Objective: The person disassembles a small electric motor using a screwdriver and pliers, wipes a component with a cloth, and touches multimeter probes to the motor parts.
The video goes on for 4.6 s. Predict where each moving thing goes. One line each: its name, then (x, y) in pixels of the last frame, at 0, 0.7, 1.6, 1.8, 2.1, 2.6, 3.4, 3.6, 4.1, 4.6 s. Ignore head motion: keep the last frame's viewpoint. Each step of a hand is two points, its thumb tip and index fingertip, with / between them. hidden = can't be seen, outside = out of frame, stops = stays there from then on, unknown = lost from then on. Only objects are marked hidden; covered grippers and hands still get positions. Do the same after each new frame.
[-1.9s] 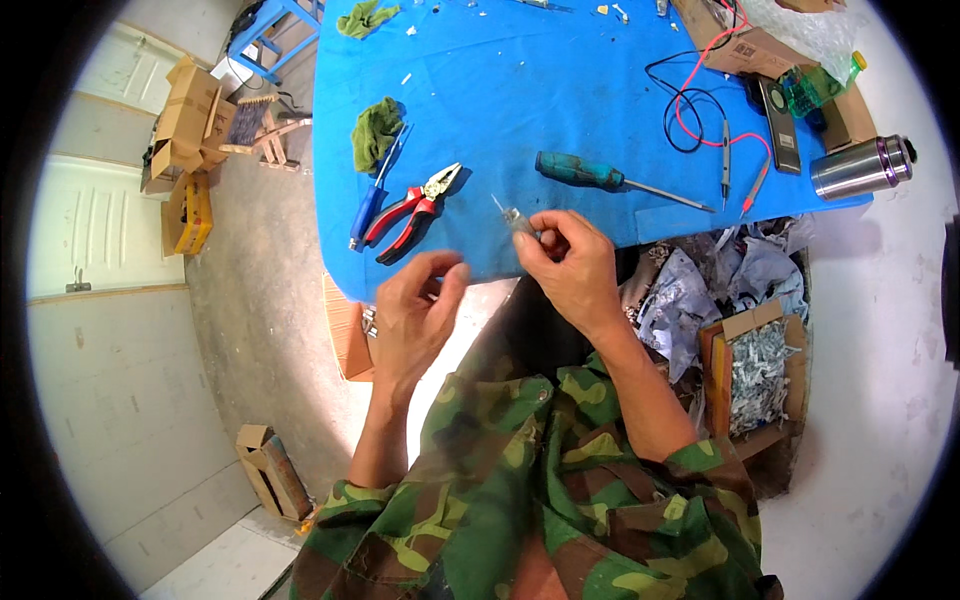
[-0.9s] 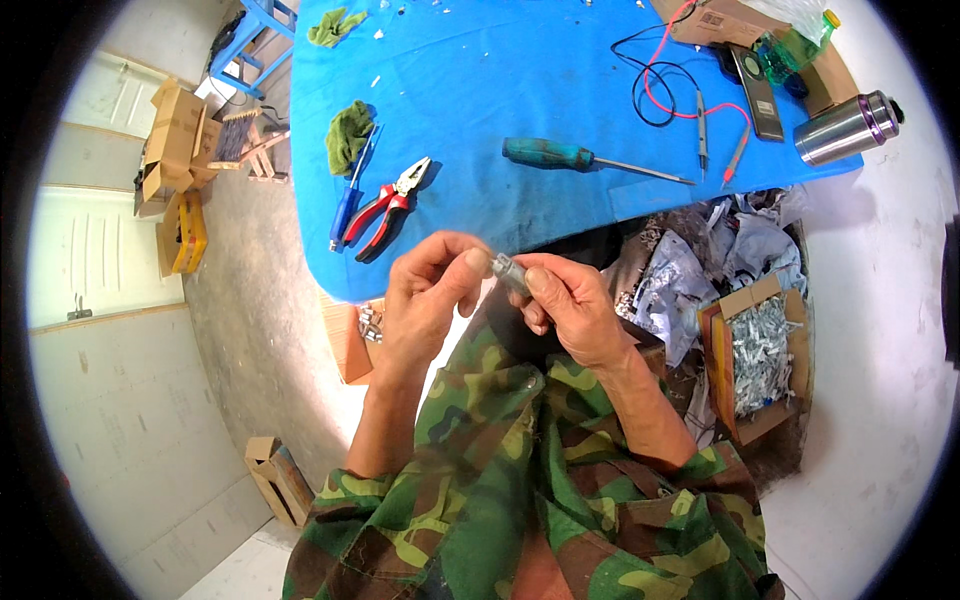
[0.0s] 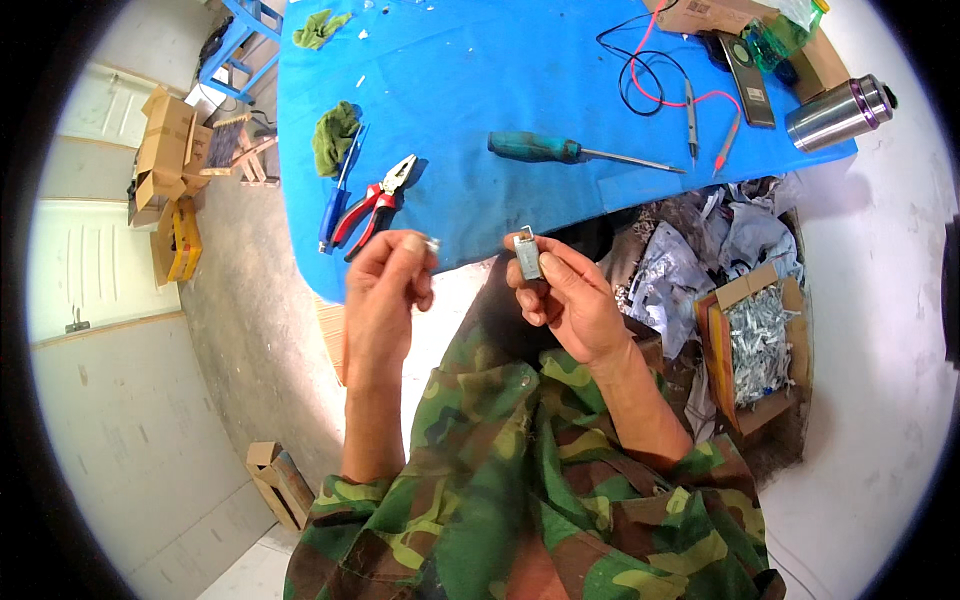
small silver electric motor: (528, 256) (551, 264) (593, 247) (592, 248) (582, 247) (488, 215) (468, 221) (466, 222) (468, 224) (474, 207)
thin metal shaft with small plastic piece: (432, 244) (327, 215) hidden hidden hidden hidden hidden hidden hidden hidden
large green-handled screwdriver: (570, 151) (570, 151) (570, 151) (570, 151) (570, 151) (570, 151) (439, 84) (396, 100) (382, 115) (384, 112)
left hand: (409, 237)/(419, 244) (310, 221)/(319, 221) (554, 214)/(550, 193) (528, 259)/(520, 242) (560, 273)/(557, 236) (487, 222)/(480, 211) (477, 225)/(468, 222) (478, 227)/(469, 221) (483, 229)/(473, 223) (486, 214)/(474, 200)
right hand: (548, 253)/(513, 243) (566, 264)/(537, 245) (608, 248)/(590, 240) (608, 243)/(589, 240) (603, 239)/(577, 234) (554, 219)/(560, 213) (445, 96)/(440, 83) (414, 106)/(395, 93) (408, 127)/(384, 113) (494, 199)/(476, 187)

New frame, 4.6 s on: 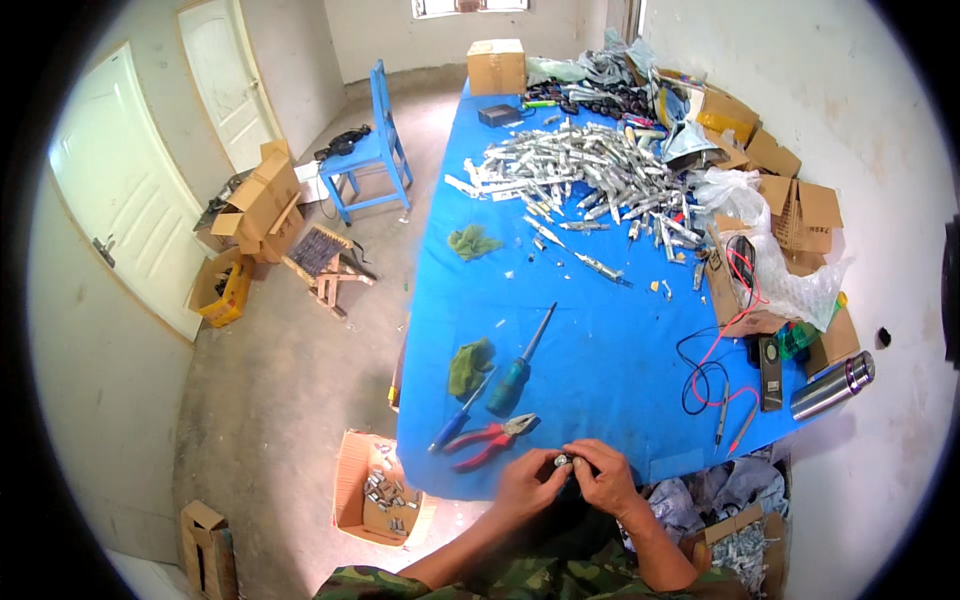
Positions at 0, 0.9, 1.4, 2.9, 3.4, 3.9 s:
small silver electric motor: (562, 460) (601, 445) (638, 437) stops
red-and-black pliers: (501, 435) (499, 432) (503, 435) (610, 437) stops
left hand: (568, 466)/(561, 453) (478, 457)/(469, 443) (488, 449)/(479, 445) (584, 460)/(582, 448) (586, 462)/(584, 451) (588, 462)/(590, 431)
right hand: (577, 458)/(568, 446) (598, 446)/(593, 430) (632, 433)/(633, 419) stops

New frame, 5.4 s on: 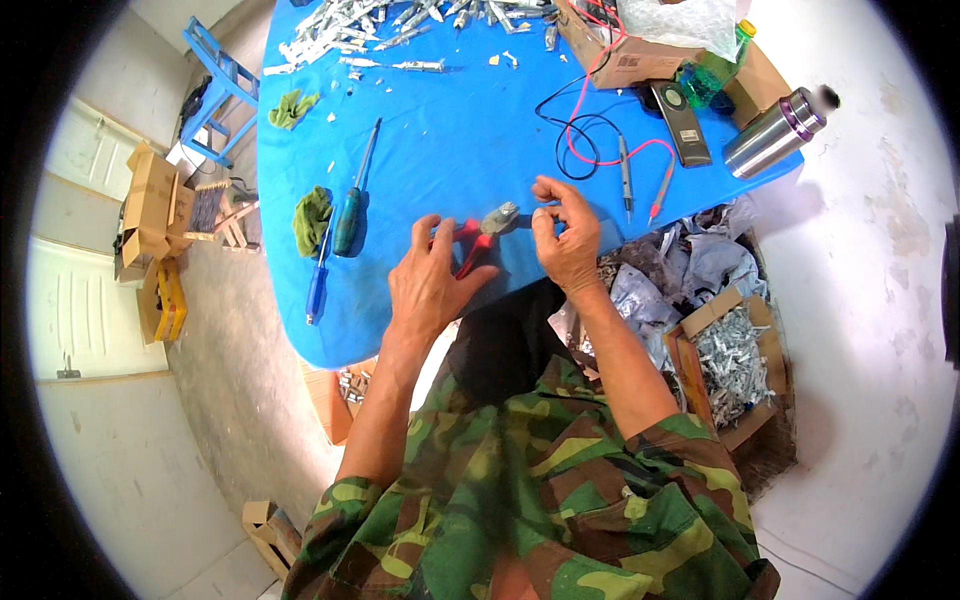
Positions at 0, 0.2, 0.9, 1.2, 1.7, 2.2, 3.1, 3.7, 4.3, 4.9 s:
red-tipped multimeter probe: (662, 190) (662, 190) (657, 196) (657, 191) (655, 195) (607, 191) (593, 201) (577, 206) (571, 206) (566, 206)
black-tipped multimeter probe: (626, 174) (626, 174) (626, 174) (626, 174) (624, 161) (467, 128) (453, 152) (459, 163) stops
left hand: (487, 271)/(447, 224) (481, 269)/(442, 227) (479, 298)/(467, 286) (599, 230)/(583, 219) (628, 180)/(606, 181) (469, 130)/(470, 129) (462, 150)/(468, 156) (468, 162)/(473, 169) (468, 161)/(472, 169) unknown
right hand: (543, 210)/(541, 180) (552, 207)/(549, 181) (658, 180)/(668, 198) (655, 184)/(656, 200) (657, 185)/(655, 198) (620, 180)/(611, 185) (602, 194)/(594, 196) (589, 199)/(578, 204) (579, 199)/(570, 204) (573, 198)/(566, 204)

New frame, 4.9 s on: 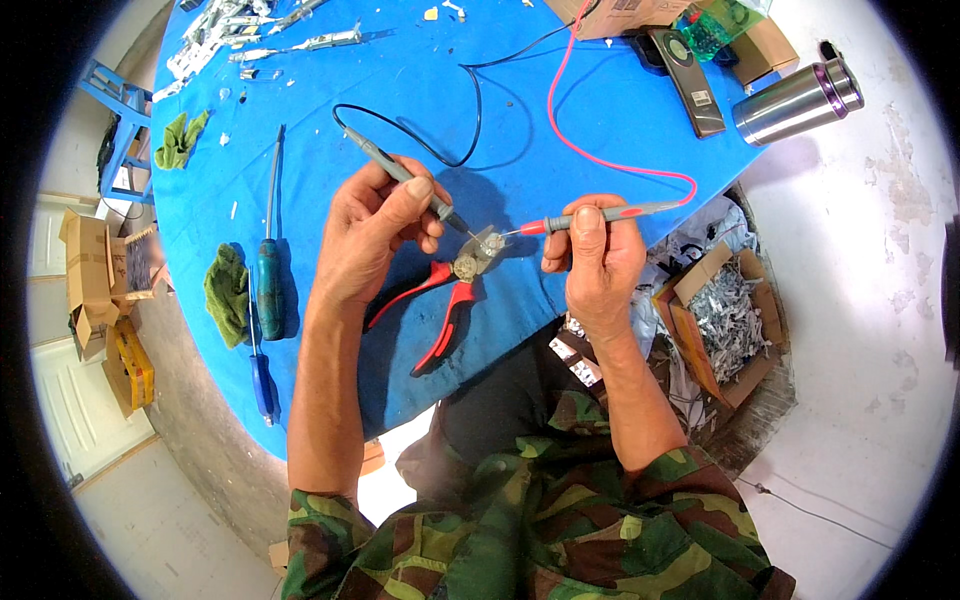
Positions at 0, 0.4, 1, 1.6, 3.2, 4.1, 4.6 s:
red-tipped multimeter probe: (573, 220) (573, 219) (573, 219) (573, 219) (574, 219) (573, 219) (593, 226)
right hand: (583, 208)/(568, 213) (582, 207)/(567, 212) (583, 206)/(567, 212) (581, 206)/(568, 212) (579, 208)/(568, 212) (580, 209)/(568, 212) (608, 208)/(583, 218)

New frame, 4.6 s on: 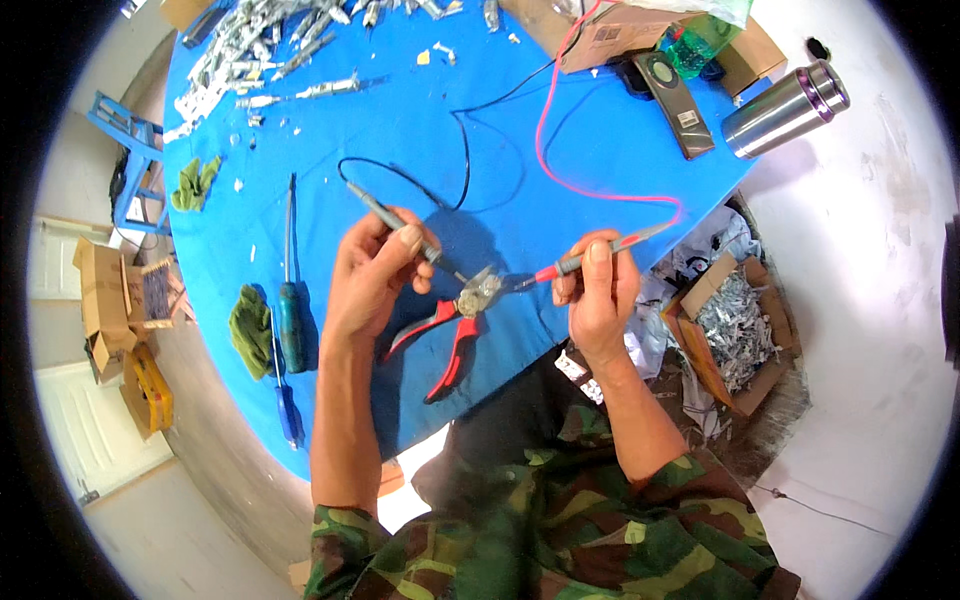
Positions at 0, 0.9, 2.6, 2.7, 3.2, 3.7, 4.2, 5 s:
small silver electric motor: (487, 285) hidden (485, 293) (478, 293) (473, 286) (454, 317) (454, 402) (428, 432)
red-tipped multimeter probe: (582, 259) (615, 205) (662, 211) stops
black-tipped multimeter probe: (405, 231) (612, 165) (615, 186) stops
left hand: (412, 223)/(417, 228) (607, 197)/(607, 153) (481, 304)/(455, 276) (475, 300)/(453, 274) (463, 288)/(454, 271) (440, 313)/(436, 292) (424, 378)/(436, 351) (419, 415)/(407, 382)
right hand: (595, 241)/(574, 251) (593, 214)/(603, 197) (514, 382)/(510, 366) (513, 385)/(508, 369) (501, 395)/(494, 381) (504, 396)/(497, 386) stops

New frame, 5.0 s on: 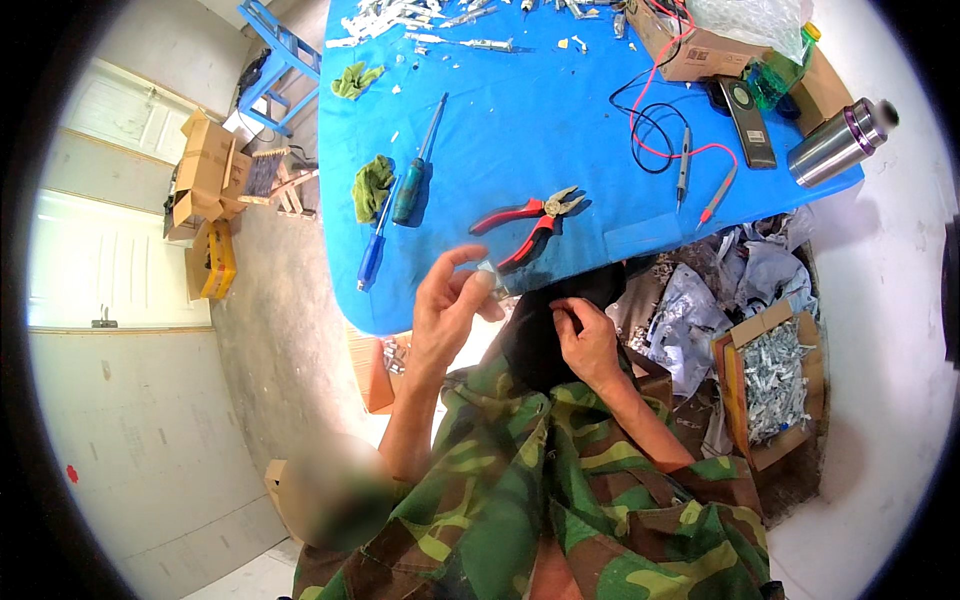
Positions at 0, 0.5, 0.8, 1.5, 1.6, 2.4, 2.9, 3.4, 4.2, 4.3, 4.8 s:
small silver electric motor: (490, 279) (482, 336) hidden hidden hidden hidden hidden hidden hidden hidden hidden
left hand: (486, 275)/(486, 253) (475, 331)/(480, 314) (424, 366)/(429, 371) (466, 404)/(458, 402) (464, 404)/(457, 402) (469, 411)/(467, 412) (457, 382)/(453, 378) (462, 267)/(460, 260) (508, 143)/(504, 138) stops
right hand: (559, 313)/(558, 305) (562, 312)/(560, 304) (563, 311)/(560, 304) (569, 307)/(567, 301) (570, 305)/(568, 299) (575, 307)/(575, 301) (560, 328)/(566, 316) (591, 263)/(595, 251) (519, 62)/(534, 43) (514, 57)/(533, 40) (532, 49)/(538, 47)

